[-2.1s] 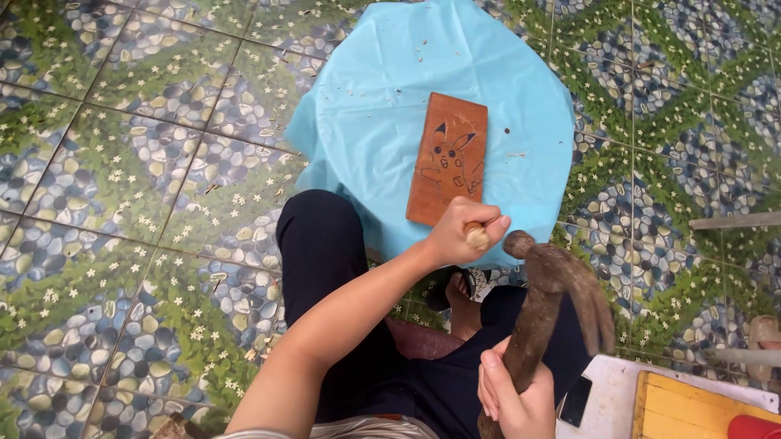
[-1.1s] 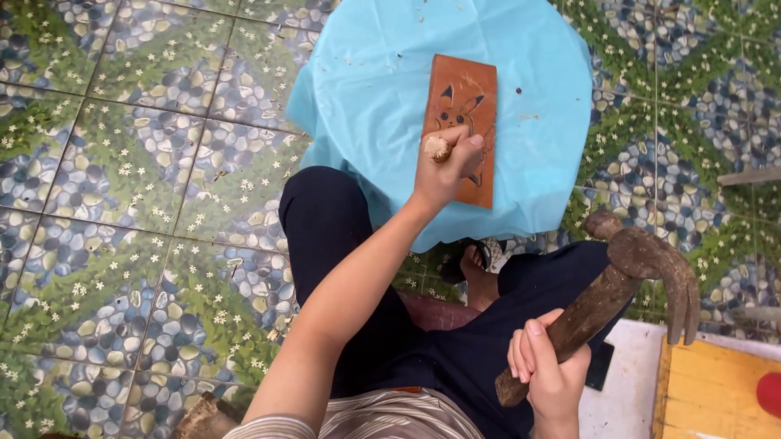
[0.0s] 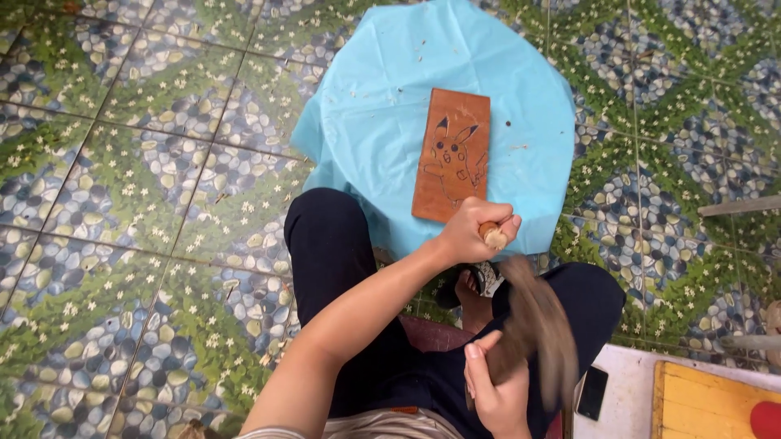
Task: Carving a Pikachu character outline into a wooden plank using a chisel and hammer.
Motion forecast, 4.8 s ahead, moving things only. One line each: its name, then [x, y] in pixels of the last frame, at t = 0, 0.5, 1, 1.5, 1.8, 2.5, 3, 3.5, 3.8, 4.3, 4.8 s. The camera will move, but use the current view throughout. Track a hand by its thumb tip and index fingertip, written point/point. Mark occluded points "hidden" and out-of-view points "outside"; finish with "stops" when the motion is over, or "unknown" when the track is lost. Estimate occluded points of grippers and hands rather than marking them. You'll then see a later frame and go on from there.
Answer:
claw hammer with wooden handle: [517, 332] [564, 337] [667, 259] [666, 276] [649, 274] [654, 278] [623, 294] [570, 344] [566, 346] [593, 361] [558, 324]
chisel with wooden handle: [488, 230] [487, 228] [490, 231] [388, 132] [426, 153] [449, 178] [495, 225] [511, 223] [516, 221] [521, 230] [515, 226]
left hand: [513, 223]/[486, 236] [513, 218]/[486, 233] [522, 222]/[490, 235] [442, 113]/[421, 142] [458, 140]/[441, 172] [488, 161]/[457, 197] [530, 215]/[491, 233] [542, 222]/[523, 231] [539, 228]/[529, 230] [542, 243]/[539, 240] [539, 239]/[535, 235]
right hand: [470, 350]/[470, 365] [499, 352]/[497, 360] [637, 260]/[636, 262] [634, 273]/[630, 280] [615, 276]/[616, 274] [611, 275]/[612, 281] [578, 296]/[574, 299] [495, 346]/[497, 352] [494, 350]/[495, 355] [516, 360]/[516, 367] [507, 351]/[503, 351]

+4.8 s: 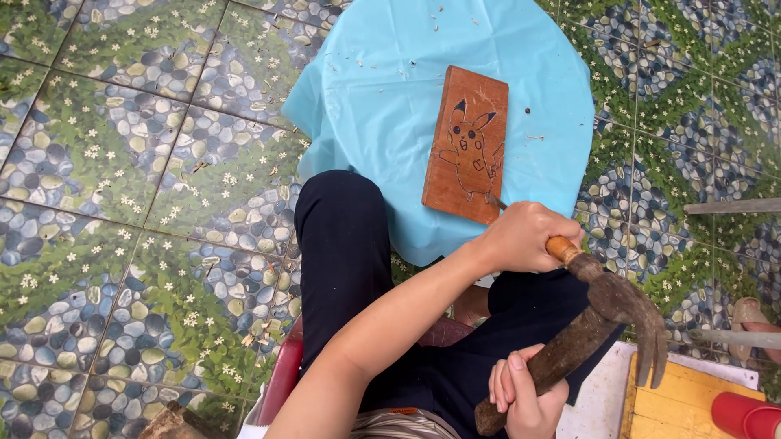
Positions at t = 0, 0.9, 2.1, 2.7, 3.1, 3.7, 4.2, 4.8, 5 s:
claw hammer with wooden handle: [576, 343] [644, 381] [589, 368] [628, 378] [655, 390] [643, 322] [554, 181] [531, 164] [531, 164]
chisel with wooden handle: [541, 235] [539, 236] [541, 239] [545, 257] [549, 256] [540, 249] [445, 164] [501, 162] [515, 169]
left hand: [564, 252]/[562, 248] [565, 257]/[555, 252] [564, 258]/[563, 256] [560, 275]/[559, 268] [567, 272]/[567, 266] [568, 269]/[560, 261] [470, 165]/[466, 169] [527, 167]/[521, 160] [545, 162]/[527, 159]
right hand: [519, 364]/[516, 364] [569, 371]/[569, 375] [524, 374]/[525, 381] [558, 375]/[558, 379] [576, 379]/[579, 382] [594, 321]/[589, 328] [542, 190]/[556, 192] [553, 183]/[547, 173] [508, 215]/[501, 187]

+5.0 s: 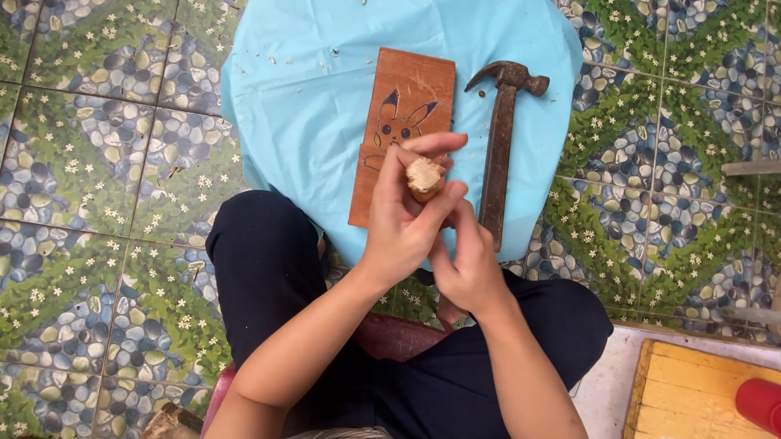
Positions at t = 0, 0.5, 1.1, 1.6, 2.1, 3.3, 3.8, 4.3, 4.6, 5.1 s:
chisel with wooden handle: [425, 187] [484, 189] [545, 179] [515, 167] [510, 165] [506, 164] [509, 171] [506, 171] stops
left hand: [459, 177]/[440, 173] [509, 214]/[509, 155] [425, 245]/[436, 160] [432, 243]/[434, 158] [430, 244]/[433, 158] stops
right hand: [434, 229]/[432, 193] [463, 195]/[465, 187] [526, 161]/[523, 180] [506, 139]/[494, 175] [503, 138]/[492, 174] [492, 154]/[464, 191] stops

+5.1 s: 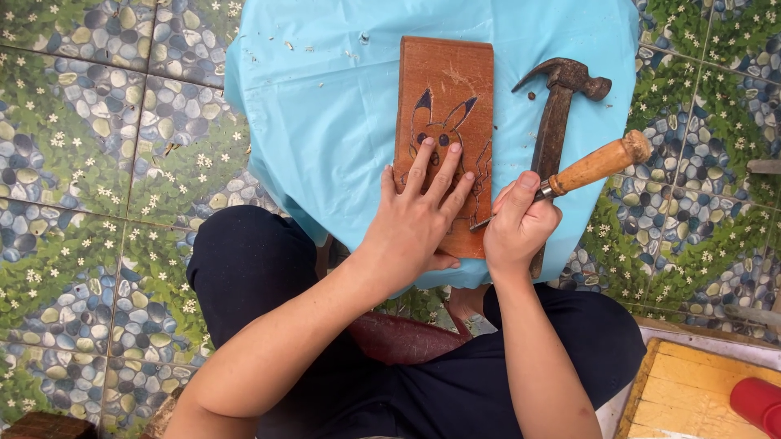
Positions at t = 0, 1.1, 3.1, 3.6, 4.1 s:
chisel with wooden handle: [549, 189] [557, 193] [612, 185] [617, 209] [571, 174]
right hand: [535, 176]/[496, 216] [544, 178]/[499, 218] [568, 192]/[526, 237] [601, 193]/[546, 223] [559, 166]/[521, 201]

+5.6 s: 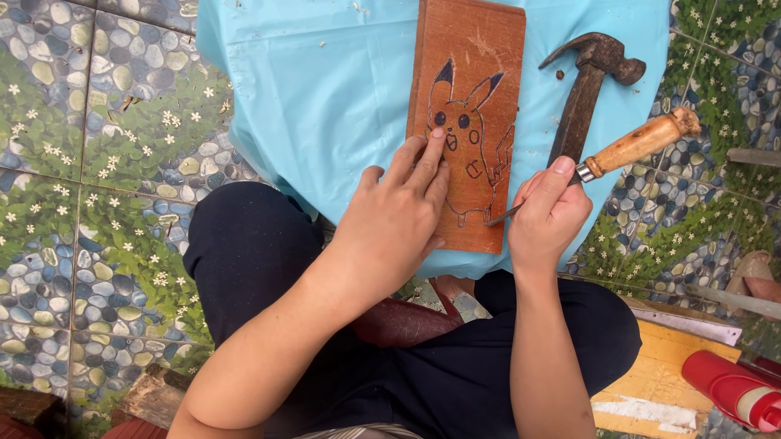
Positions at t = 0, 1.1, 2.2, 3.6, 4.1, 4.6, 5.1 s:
left hand: [431, 240]/[440, 164] [418, 240]/[438, 161] [407, 213]/[436, 163] stops
right hand: [569, 162]/[523, 202] [576, 161]/[528, 199] [572, 149]/[521, 182] [580, 150]/[531, 183] [573, 151]/[526, 186] [568, 155]/[522, 192] [575, 162]/[527, 191]

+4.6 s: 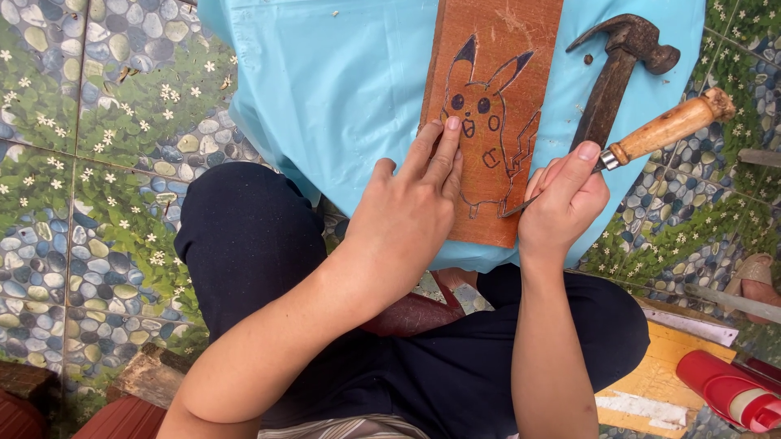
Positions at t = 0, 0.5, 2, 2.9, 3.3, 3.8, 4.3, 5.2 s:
chisel with wooden handle: [609, 159] [617, 166] [616, 162] [667, 202] [644, 242] [622, 175] [600, 168] [603, 171]
left hand: [415, 203]/[454, 150] [415, 202]/[454, 153] [427, 193]/[453, 144] [426, 196]/[455, 144] [432, 194]/[456, 143] [429, 225]/[460, 141] stops
right hand: [595, 150]/[542, 188] [602, 157]/[548, 187] [602, 152]/[556, 183] [658, 196]/[592, 186] [658, 220]/[572, 186] [595, 151]/[545, 191] [570, 150]/[520, 190] [568, 150]/[527, 184]

